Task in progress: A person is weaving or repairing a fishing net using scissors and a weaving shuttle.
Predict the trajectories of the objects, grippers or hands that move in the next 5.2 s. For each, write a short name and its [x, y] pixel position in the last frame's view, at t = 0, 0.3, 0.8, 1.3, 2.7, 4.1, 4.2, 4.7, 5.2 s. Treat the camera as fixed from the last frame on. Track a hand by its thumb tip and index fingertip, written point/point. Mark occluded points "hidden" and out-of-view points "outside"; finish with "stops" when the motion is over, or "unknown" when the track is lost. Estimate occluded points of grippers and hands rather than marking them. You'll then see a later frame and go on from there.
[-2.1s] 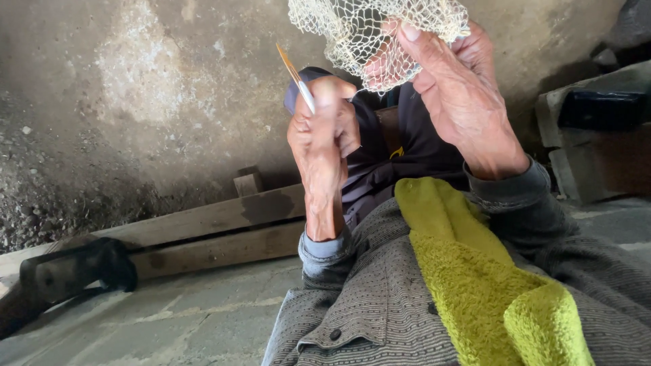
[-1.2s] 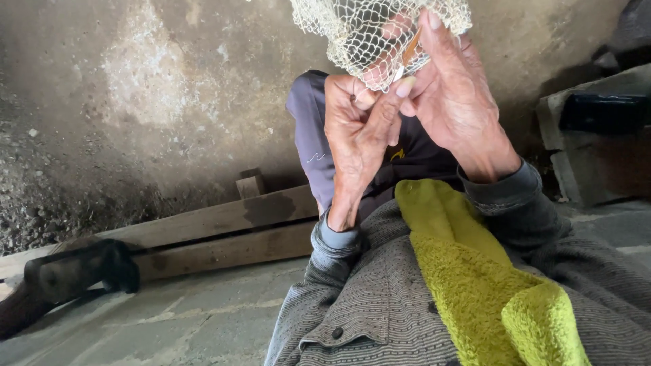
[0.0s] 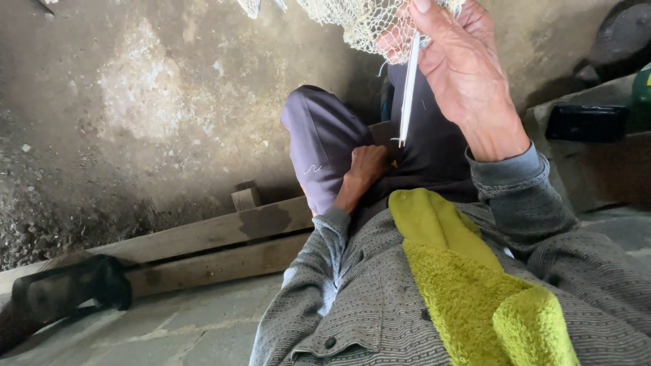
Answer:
white mesh fishing net: [366, 18] [362, 20] [381, 16] [378, 20] [392, 10] [385, 18] [390, 17] [384, 34] [382, 38]
weaving shuttle wound with white thread: [411, 81] [407, 80] [422, 73] [430, 75] [442, 77] [428, 96] [432, 96] [416, 109] [416, 112]
small yellow-handled scissors: [394, 164] [394, 164] [393, 158] [392, 152] [373, 151] [365, 200] [348, 184] [415, 133] [434, 112]
left hand: [386, 162]/[380, 162] [390, 162]/[383, 158] [396, 151]/[391, 147] [388, 148]/[396, 137] [367, 162]/[382, 147] [343, 218]/[348, 195] [330, 206]/[327, 180] [388, 148]/[377, 119] [383, 138]/[377, 109]
right hand: [417, 6]/[432, 13] [408, 7]/outside [428, 0]/outside outside outside [439, 34]/[484, 60] [439, 27]/[451, 65] [420, 49]/[467, 72] [415, 57]/[470, 81]

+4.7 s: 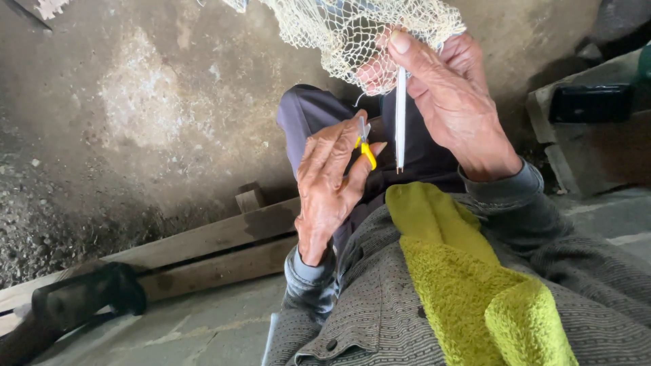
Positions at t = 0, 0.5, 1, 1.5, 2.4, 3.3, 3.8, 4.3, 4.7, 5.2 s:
small yellow-handled scissors: [364, 144] [364, 131] [369, 130] [370, 130] [371, 143] [371, 147] [359, 130] [358, 122] [357, 117] [363, 118]
left hand: [377, 147]/[362, 119] [371, 137]/[362, 109] [379, 137]/[368, 107] [376, 134]/[367, 107] [386, 150]/[372, 119] [386, 156]/[372, 124] [355, 128]/[356, 103] [352, 122]/[351, 97] [355, 117]/[350, 98] [361, 118]/[356, 100]
right hand: [400, 46]/[449, 66] [395, 55]/[454, 74] [400, 56]/[449, 70] [398, 60]/[451, 70] [399, 58]/[444, 66] [401, 57]/[449, 75] [405, 61]/[449, 64] [394, 50]/[391, 71] [400, 62]/[444, 68] [398, 64]/[439, 66]

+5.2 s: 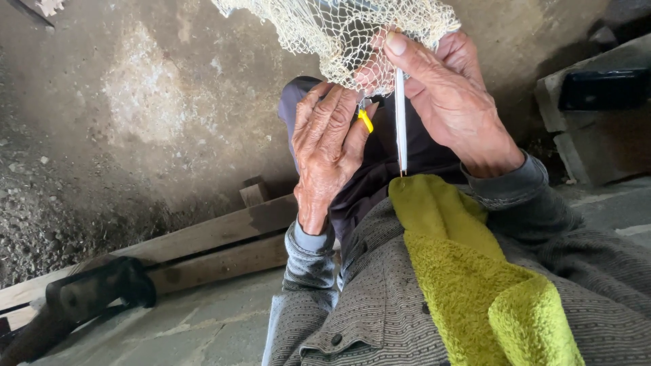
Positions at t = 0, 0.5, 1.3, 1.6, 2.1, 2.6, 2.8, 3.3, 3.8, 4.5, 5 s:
left hand: [361, 112]/[356, 94] [372, 111]/[357, 90] [384, 118]/[360, 99] [372, 114]/[358, 95] [377, 111]/[360, 97] [376, 109]/[372, 103] [374, 117]/[353, 100] [383, 116]/[362, 97] [381, 113]/[357, 94] [368, 112]/[353, 96] [367, 114]/[350, 94]
right hand: [399, 55]/[442, 57] [395, 53]/[441, 63] [400, 51]/[445, 74] [398, 53]/[442, 62] [393, 52]/[441, 70] [386, 53]/[393, 79] [393, 52]/[443, 78] [396, 56]/[444, 70] [396, 49]/[446, 74] [390, 52]/[433, 83] [394, 53]/[447, 72]

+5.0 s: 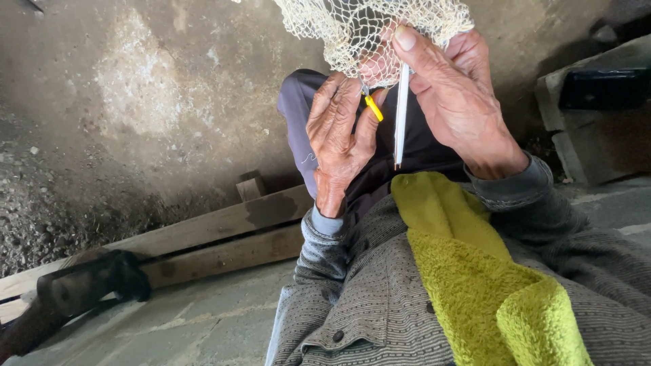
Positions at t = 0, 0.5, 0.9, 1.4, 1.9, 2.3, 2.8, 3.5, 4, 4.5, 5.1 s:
white mesh fishing net: [370, 29] [372, 31] [373, 30] [375, 28] [374, 28] [370, 30] [360, 38] [357, 41] [358, 37] [363, 37] [369, 42]
weaving shuttle wound with white thread: [403, 101] [404, 102] [405, 101] [408, 100] [408, 98] [401, 103] [399, 119] [397, 112] stops
small yellow-handled scissors: [369, 101] [373, 106] [376, 104] [372, 101] [350, 120] [302, 127] [307, 95] [349, 135] [305, 122] [335, 117] [331, 107]
left hand: [372, 107]/[355, 85] [379, 106]/[356, 87] [372, 108]/[362, 88] [370, 110]/[362, 86] [373, 113]/[353, 86] [325, 131]/[311, 110] [333, 94]/[322, 82] [373, 120]/[351, 116] [332, 109]/[310, 103] [367, 112]/[342, 109] [359, 102]/[339, 95]
right hand: [403, 43]/[456, 64] [405, 47]/[458, 63] [408, 47]/[458, 64] [403, 39]/[427, 83] [408, 37]/[460, 72] [405, 47]/[452, 60] [388, 57]/[392, 83] [383, 58]/[384, 74] [378, 54]/[437, 94] [379, 50]/[375, 40] [384, 53]/[381, 43]

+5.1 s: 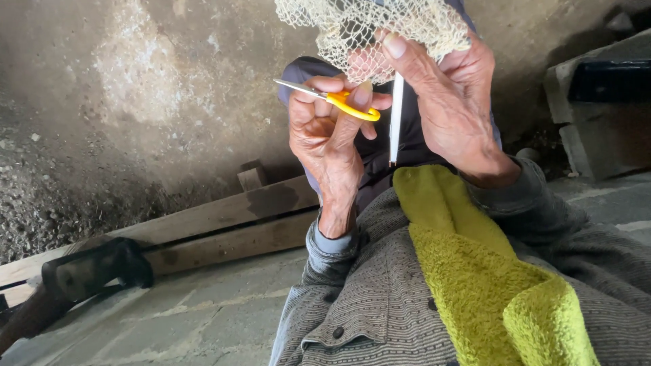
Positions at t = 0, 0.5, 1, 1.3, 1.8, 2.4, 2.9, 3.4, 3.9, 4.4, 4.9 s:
weaving shuttle wound with white thread: [397, 105] [404, 95] [401, 98] [399, 101] [401, 99] [406, 95] [407, 94] [402, 96] [404, 97] stops
small yellow-handled scissors: [332, 99] [327, 107] [322, 111] [312, 107] [350, 162] [375, 132] [371, 124] [370, 122] [369, 119] stops
left hand: [362, 94]/[340, 86] [360, 106]/[336, 99] [354, 108]/[329, 101] [341, 103]/[318, 98] [385, 179]/[381, 141] [373, 136]/[376, 105] [370, 123]/[372, 99] [370, 124]/[367, 100] [369, 120]/[366, 100] [370, 116]/[369, 98] [368, 120]/[368, 91]
right hand: [389, 42]/[386, 31] [396, 32]/[390, 30] [384, 38]/[393, 68] [379, 40]/[402, 73] [378, 38]/[372, 67] [383, 37]/[426, 82] [384, 32]/[402, 70] [376, 37]/[391, 65] [380, 38]/[373, 63] [379, 36]/[379, 44] [386, 34]/[386, 44]

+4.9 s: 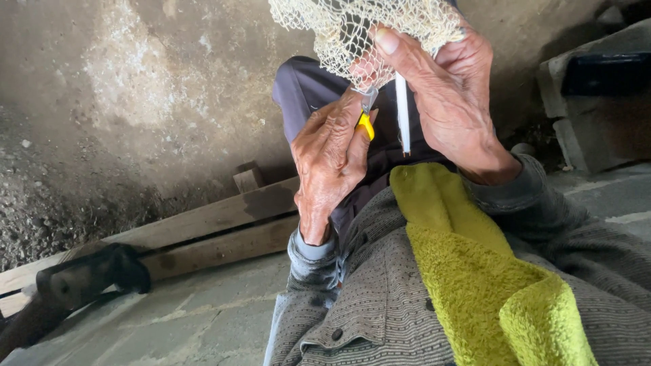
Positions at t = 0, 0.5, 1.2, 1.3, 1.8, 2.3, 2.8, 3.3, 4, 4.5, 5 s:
weaving shuttle wound with white thread: [402, 99] [402, 99] [401, 96] [403, 98] [406, 105] [408, 103] [410, 101] [409, 101] [414, 92] [411, 105] [385, 95]
small yellow-handled scissors: [364, 117] [368, 122] [348, 148] [363, 169] [370, 155] [375, 144] [377, 138] [376, 134] [385, 135] [352, 159] [313, 83]
left hand: [362, 123]/[362, 93] [380, 120]/[358, 93] [371, 145]/[361, 131] [387, 187]/[393, 153] [382, 183]/[397, 136] [388, 169]/[400, 125] [393, 164]/[402, 119] [392, 155]/[401, 114] [402, 152]/[414, 112] [379, 178]/[383, 139] [343, 83]/[320, 70]
right hand: [378, 37]/[379, 46] [378, 38]/[376, 50] [379, 39]/[436, 87] [378, 37]/[438, 85] [377, 46]/[373, 62] [379, 47]/[378, 78] [379, 44]/[373, 80] [377, 47]/[377, 83] [383, 42]/[379, 77] [380, 49]/[381, 61] [386, 55]/[435, 79]

